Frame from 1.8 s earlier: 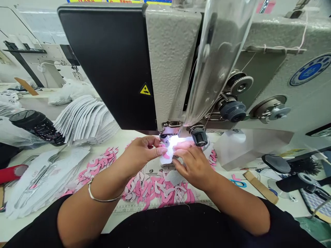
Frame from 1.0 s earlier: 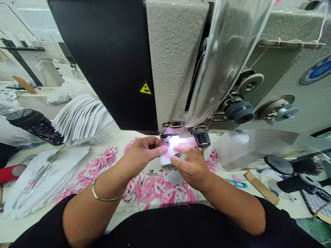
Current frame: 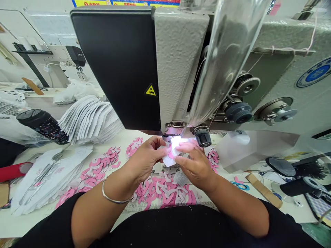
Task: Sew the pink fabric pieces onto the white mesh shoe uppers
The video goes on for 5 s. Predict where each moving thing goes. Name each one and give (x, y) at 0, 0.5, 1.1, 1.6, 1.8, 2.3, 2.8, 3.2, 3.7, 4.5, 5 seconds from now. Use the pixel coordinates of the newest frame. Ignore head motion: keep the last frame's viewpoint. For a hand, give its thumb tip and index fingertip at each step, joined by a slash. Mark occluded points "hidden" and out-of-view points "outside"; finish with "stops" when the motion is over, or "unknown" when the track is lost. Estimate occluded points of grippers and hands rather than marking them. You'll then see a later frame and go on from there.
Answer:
white mesh shoe upper: (180, 153) (180, 153) (180, 153) (180, 153) (180, 152) (181, 152) (192, 154) (192, 154) (193, 156) (185, 151) (192, 151)
curved pink fabric piece: (171, 152) (172, 150) (173, 149) (174, 148) (174, 147) (173, 145) (173, 143) (173, 143) hidden hidden hidden
left hand: (172, 149)/(165, 147) (174, 148)/(169, 144) (175, 147)/(169, 141) (175, 145)/(168, 141) (174, 146)/(168, 141) (170, 146)/(166, 145) (170, 145)/(166, 145) (167, 139)/(164, 143) (169, 169)/(165, 172) (170, 145)/(166, 147) (163, 158)/(159, 162)
right hand: (179, 159)/(175, 159) (180, 154)/(175, 158) (181, 154)/(174, 155) (181, 152)/(174, 152) (180, 152)/(174, 151) (179, 153)/(172, 148) (179, 155)/(173, 146) (179, 154)/(174, 147) (181, 153)/(176, 149) (189, 166)/(183, 160) (170, 181)/(173, 178)

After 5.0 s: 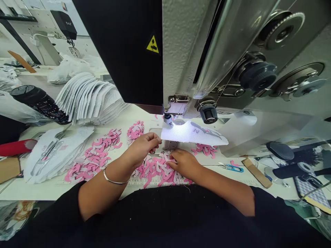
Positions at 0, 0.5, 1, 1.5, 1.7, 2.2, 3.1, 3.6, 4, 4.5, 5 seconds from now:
white mesh shoe upper: (191, 134) (191, 134) (191, 134) (188, 134) stops
curved pink fabric piece: (171, 161) (166, 164) (165, 159) (168, 131) (171, 132) (170, 136) (169, 134) (169, 133) (170, 132) stops
left hand: (162, 139)/(159, 143) (167, 155)/(163, 164) (168, 158)/(162, 157) (167, 127)/(162, 129) (172, 127)/(164, 130) (171, 132)/(165, 135) (171, 130)/(165, 135) (171, 130)/(164, 134) (174, 130)/(167, 127) (174, 131)/(167, 132) (173, 131)/(166, 132)
right hand: (169, 162)/(172, 159) (170, 164)/(172, 164) (167, 166)/(171, 164) (184, 144)/(184, 137) (181, 143)/(180, 137) (181, 145)/(178, 141) (182, 144)/(173, 139) (183, 144)/(173, 139) (184, 144)/(175, 140) (185, 144)/(175, 140) (186, 142)/(177, 138)

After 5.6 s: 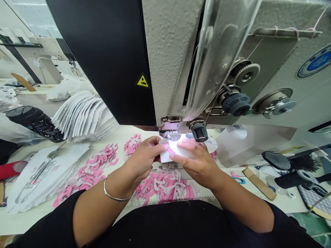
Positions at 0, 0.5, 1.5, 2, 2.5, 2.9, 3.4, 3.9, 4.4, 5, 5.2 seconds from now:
white mesh shoe upper: (183, 147) (183, 147) (182, 143) (182, 144) (182, 144) (182, 144) (183, 143) (182, 142) (179, 144) (181, 143) (179, 141)
curved pink fabric piece: (170, 149) (170, 148) (169, 143) (170, 143) (170, 143) (170, 143) (170, 143) (170, 142) stops
left hand: (171, 145)/(163, 147) (171, 145)/(164, 147) (170, 142)/(166, 144) (170, 143)/(166, 143) (170, 143)/(167, 143) (170, 143)/(166, 143) (169, 142)/(167, 142) (169, 141)/(166, 143) (169, 155)/(172, 149) (164, 150)/(170, 144) (161, 149)/(169, 144)
right hand: (183, 159)/(171, 157) (184, 157)/(172, 153) (183, 151)/(172, 148) (182, 150)/(173, 147) (183, 150)/(172, 147) (183, 149)/(174, 148) (182, 149)/(173, 146) (182, 149)/(172, 146) (183, 150)/(172, 146) (185, 154)/(172, 145) (181, 156)/(170, 145)

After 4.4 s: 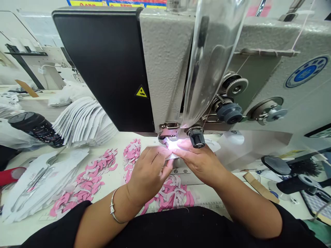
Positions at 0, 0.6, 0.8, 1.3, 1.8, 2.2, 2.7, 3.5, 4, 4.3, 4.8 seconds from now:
white mesh shoe upper: (178, 149) (181, 148) (179, 146) (177, 146) (175, 145) (174, 144) (177, 157) (177, 158) (173, 160) stops
curved pink fabric piece: (169, 145) (169, 146) (169, 145) (168, 144) (166, 151) (164, 156) (162, 165) (152, 155) stops
left hand: (169, 160)/(172, 154) (163, 155)/(169, 149) (161, 154)/(168, 149) (160, 152)/(166, 148) (160, 147)/(163, 144) (165, 136)/(165, 133) (155, 148)/(159, 151) (155, 153)/(155, 148) (103, 161)/(101, 161) unknown
right hand: (182, 154)/(171, 151) (184, 159)/(171, 150) (181, 161)/(169, 149) (179, 158)/(169, 147) (177, 155)/(170, 149) (181, 152)/(170, 148) (178, 170)/(171, 171) (184, 156)/(176, 151) (184, 158)/(177, 153) (184, 157)/(177, 153) (183, 160)/(176, 155)

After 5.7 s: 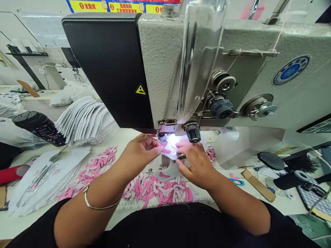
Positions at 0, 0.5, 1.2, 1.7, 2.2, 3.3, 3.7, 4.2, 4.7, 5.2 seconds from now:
white mesh shoe upper: (177, 154) (176, 154) (177, 154) (176, 154) (176, 154) (176, 152) (176, 149) (175, 148) stops
curved pink fabric piece: (164, 175) (165, 177) (166, 177) (167, 178) (166, 179) (173, 181) (177, 177) (182, 176) (186, 174) (184, 174)
curved pink fabric piece: hidden hidden hidden hidden hidden (154, 157) (155, 156) (158, 158) stops
curved pink fabric piece: (165, 151) (167, 150) (168, 152) (169, 153) (168, 153) (169, 147) (169, 145) (169, 145) stops
left hand: (165, 146)/(160, 148) (167, 147)/(162, 149) (167, 148)/(160, 151) (166, 149)/(161, 152) (166, 149)/(161, 152) (170, 144)/(168, 144) stops
right hand: (180, 159)/(177, 153) (181, 156)/(172, 153) (181, 156)/(174, 154) (180, 156)/(172, 155) (180, 156)/(172, 155) (182, 150)/(173, 149) (181, 148)/(173, 148) (183, 148)/(174, 145) (182, 145)/(178, 148) (182, 145)/(179, 149)

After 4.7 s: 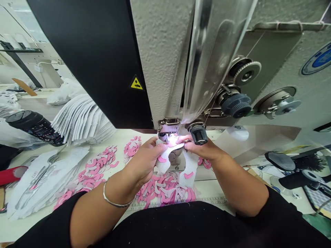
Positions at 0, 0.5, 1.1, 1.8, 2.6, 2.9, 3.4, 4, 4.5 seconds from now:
white mesh shoe upper: (176, 146) (177, 145) (177, 150) (181, 160) (176, 168) (171, 167) stops
curved pink fabric piece: (189, 176) (186, 176) (172, 176) hidden hidden hidden hidden hidden hidden
curved pink fabric piece: (162, 160) (161, 158) (155, 152) (155, 166) hidden hidden hidden hidden hidden
left hand: (172, 144)/(170, 142) (170, 144)/(168, 143) (170, 144)/(169, 140) (163, 145)/(160, 149) (169, 146)/(168, 145) (169, 144)/(167, 144) stops

